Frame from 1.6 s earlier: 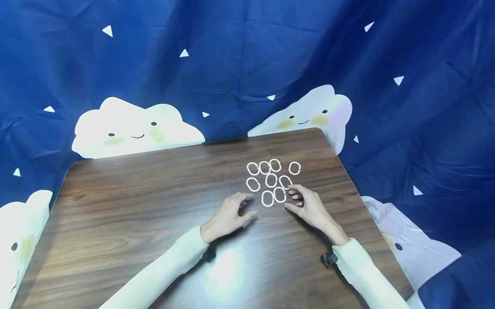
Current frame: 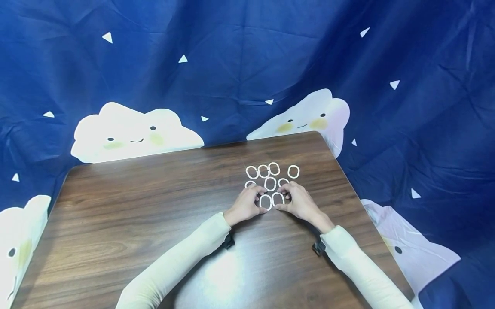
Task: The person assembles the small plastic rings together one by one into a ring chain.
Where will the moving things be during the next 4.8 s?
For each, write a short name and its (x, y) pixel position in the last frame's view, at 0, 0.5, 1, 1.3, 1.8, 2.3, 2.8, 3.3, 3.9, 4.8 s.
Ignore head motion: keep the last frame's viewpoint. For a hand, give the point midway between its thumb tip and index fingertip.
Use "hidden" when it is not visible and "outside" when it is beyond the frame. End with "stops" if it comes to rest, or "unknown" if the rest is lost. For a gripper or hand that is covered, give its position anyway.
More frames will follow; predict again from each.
small white plastic ring: (265, 203) (266, 204) (266, 203) (266, 204) (264, 206) (261, 207) (259, 208) (257, 211) stops
small white plastic ring: (278, 200) (279, 200) (279, 201) (279, 201) (280, 202) (280, 202) (283, 198) (280, 201) (273, 205) (268, 208)
left hand: (273, 201) (273, 204) (273, 204) (272, 201) (268, 201) (265, 201) (264, 203) (261, 206) (260, 207) (263, 209)
right hand: (282, 200) (281, 199) (280, 198) (284, 193) (288, 193) (290, 195) (293, 191) (290, 194) (284, 199) (279, 203)

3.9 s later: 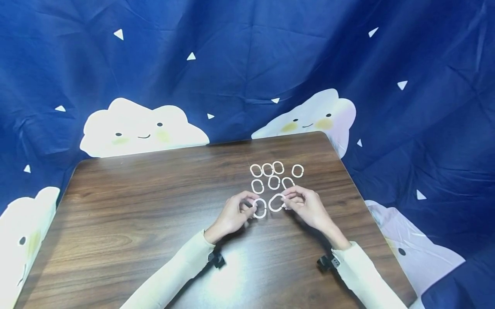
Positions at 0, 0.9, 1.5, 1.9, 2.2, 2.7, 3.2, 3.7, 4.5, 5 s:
small white plastic ring: (259, 209) (263, 210) (266, 213) (266, 213) (266, 213) (265, 215) (264, 223) (263, 233) (261, 235) (259, 235)
small white plastic ring: (277, 203) (272, 206) (270, 206) (269, 207) (269, 206) (266, 209) (267, 211) (267, 218) (266, 226) (264, 226)
left hand: (263, 204) (267, 207) (269, 209) (269, 209) (269, 209) (268, 211) (267, 216) (268, 225) stops
right hand: (288, 197) (283, 201) (281, 202) (281, 202) (281, 202) (277, 207) (278, 205) (277, 211) (274, 218) (273, 219)

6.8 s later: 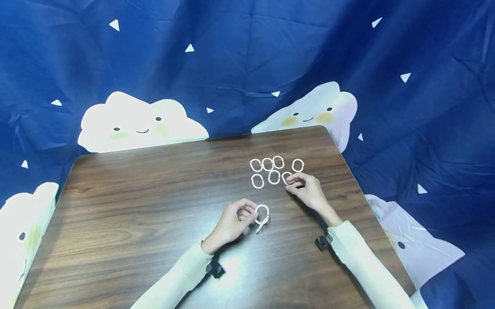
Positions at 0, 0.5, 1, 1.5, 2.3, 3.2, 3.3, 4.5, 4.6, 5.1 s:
small white plastic ring: (288, 179) (289, 179) (288, 179) (289, 180) (288, 192) (289, 198) (288, 198) (280, 201) (279, 201) (275, 201)
right hand: (292, 184) (294, 178) (293, 176) (292, 178) (290, 191) (295, 190) (296, 190) (289, 195) stops

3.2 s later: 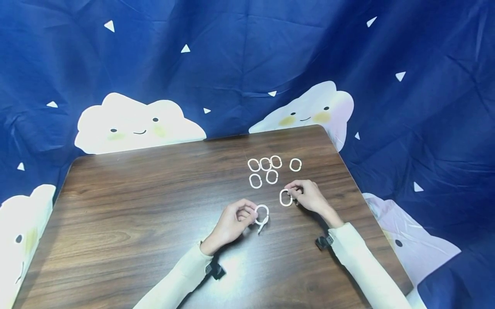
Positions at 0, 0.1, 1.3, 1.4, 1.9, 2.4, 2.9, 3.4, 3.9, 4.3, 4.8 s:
small white plastic ring: (286, 197) (286, 198) (277, 201) (277, 201) (273, 201) (271, 203) (268, 204) (266, 206) (267, 208) (265, 209) (260, 203)
right hand: (293, 189) (293, 190) (287, 194) (287, 194) (285, 194) (281, 197) (279, 199) (277, 201) (276, 202) (274, 204) (272, 198)

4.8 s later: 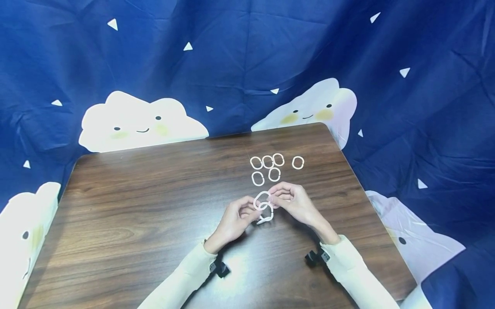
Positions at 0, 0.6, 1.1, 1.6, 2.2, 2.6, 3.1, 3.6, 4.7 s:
left hand: (267, 211) (268, 211) (268, 212) (262, 202) (265, 198) (264, 200) (263, 200) stops
right hand: (275, 196) (277, 194) (277, 196) (277, 196) (274, 195) (273, 196) (277, 189) (286, 180) (282, 173)

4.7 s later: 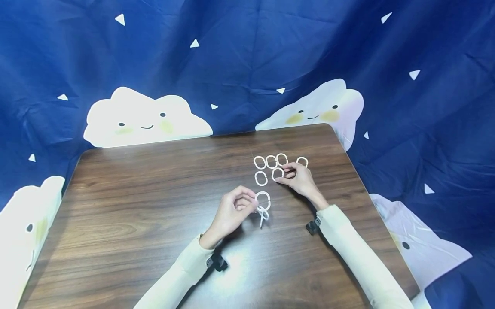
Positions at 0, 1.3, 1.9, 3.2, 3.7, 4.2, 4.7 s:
small white plastic ring: (278, 175) (281, 178) (282, 183) (276, 185) (275, 187) (271, 192) (267, 194)
right hand: (285, 174) (285, 177) (288, 176) (286, 180) (286, 182) (283, 186) (280, 189)

